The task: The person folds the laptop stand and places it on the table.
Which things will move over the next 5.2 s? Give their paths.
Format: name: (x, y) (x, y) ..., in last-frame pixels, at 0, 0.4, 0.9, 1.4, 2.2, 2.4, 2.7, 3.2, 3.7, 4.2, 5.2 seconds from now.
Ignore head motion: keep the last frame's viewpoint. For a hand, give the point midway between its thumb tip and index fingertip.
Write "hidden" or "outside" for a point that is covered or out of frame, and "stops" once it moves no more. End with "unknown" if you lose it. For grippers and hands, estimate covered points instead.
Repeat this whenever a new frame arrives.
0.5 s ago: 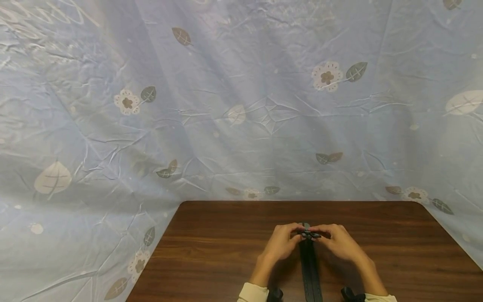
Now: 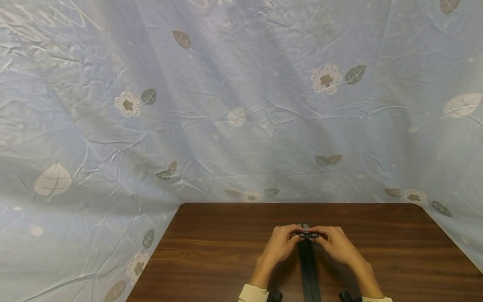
left hand: (293, 230) (292, 230) (292, 231) (292, 234) (292, 239) (292, 240) (292, 245) (292, 250) (295, 257) (295, 251) (295, 247)
right hand: (299, 230) (299, 232) (299, 232) (300, 234) (299, 240) (299, 242) (299, 246) (299, 252) (300, 257) (298, 252) (295, 247)

